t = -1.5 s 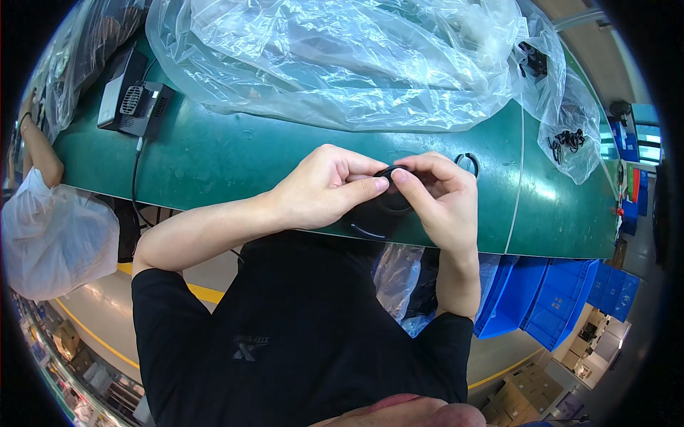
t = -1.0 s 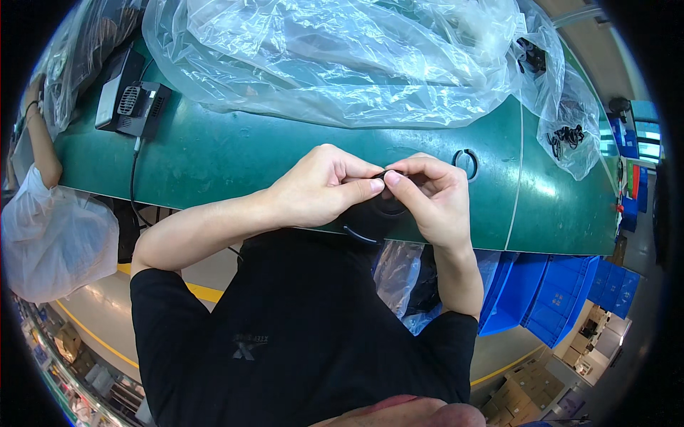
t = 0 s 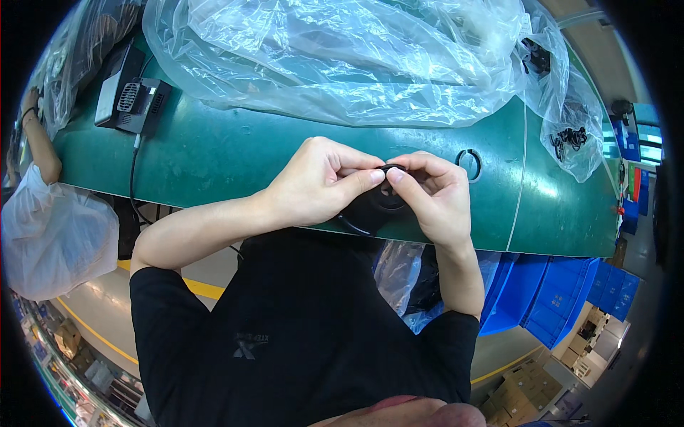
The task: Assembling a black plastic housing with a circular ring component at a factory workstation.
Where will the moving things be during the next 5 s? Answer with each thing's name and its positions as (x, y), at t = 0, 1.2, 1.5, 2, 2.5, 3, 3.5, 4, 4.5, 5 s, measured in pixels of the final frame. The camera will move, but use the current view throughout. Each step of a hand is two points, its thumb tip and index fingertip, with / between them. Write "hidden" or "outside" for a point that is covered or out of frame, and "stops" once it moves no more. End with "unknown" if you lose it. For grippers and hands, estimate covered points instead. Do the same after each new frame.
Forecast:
black plastic housing with round hole: (373, 204) (370, 198) (378, 182) (377, 178) (373, 179) (373, 198) (374, 200) (376, 194) (378, 156) (380, 131)
black plastic ring: (390, 188) (389, 180) (394, 158) (395, 157) (390, 161) (391, 182) (389, 183) (393, 173) (394, 133) (396, 109)
left hand: (376, 175)/(383, 169) (376, 166)/(384, 161) (377, 151)/(383, 145) (374, 147)/(390, 142) (376, 158)/(387, 145) (375, 166)/(383, 161) (376, 170)/(385, 168) (375, 163)/(385, 159) (375, 122)/(387, 117) (384, 92)/(393, 92)
right hand: (391, 174)/(389, 163) (391, 159)/(386, 151) (398, 175)/(423, 132) (395, 179)/(422, 133) (386, 180)/(410, 135) (391, 161)/(386, 156) (386, 163)/(383, 161) (397, 151)/(388, 143) (388, 155)/(413, 104) (390, 121)/(415, 79)

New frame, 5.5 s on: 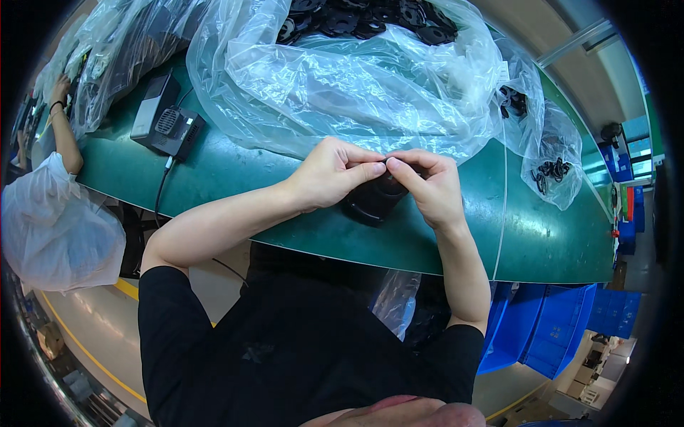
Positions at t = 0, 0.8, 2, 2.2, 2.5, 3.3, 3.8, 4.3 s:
black plastic housing with round hole: (376, 194) (377, 196) (380, 181) (380, 179) (380, 180) (379, 182) (373, 187) (376, 205)
black plastic ring: (391, 177) (395, 181) (395, 165) (403, 162) (397, 165) (391, 164) (385, 171) (388, 187)
left hand: (382, 167)/(391, 162) (381, 176)/(387, 166) (372, 158)/(380, 157) (370, 154)/(380, 154) (369, 155)/(381, 154) (370, 159)/(384, 156) (377, 167)/(385, 161) (376, 179)/(383, 175)
right hand: (392, 162)/(387, 158) (398, 169)/(392, 160) (390, 181)/(407, 143) (396, 178)/(415, 140) (393, 179)/(410, 141) (387, 179)/(407, 137) (385, 186)/(398, 145) (388, 175)/(385, 169)

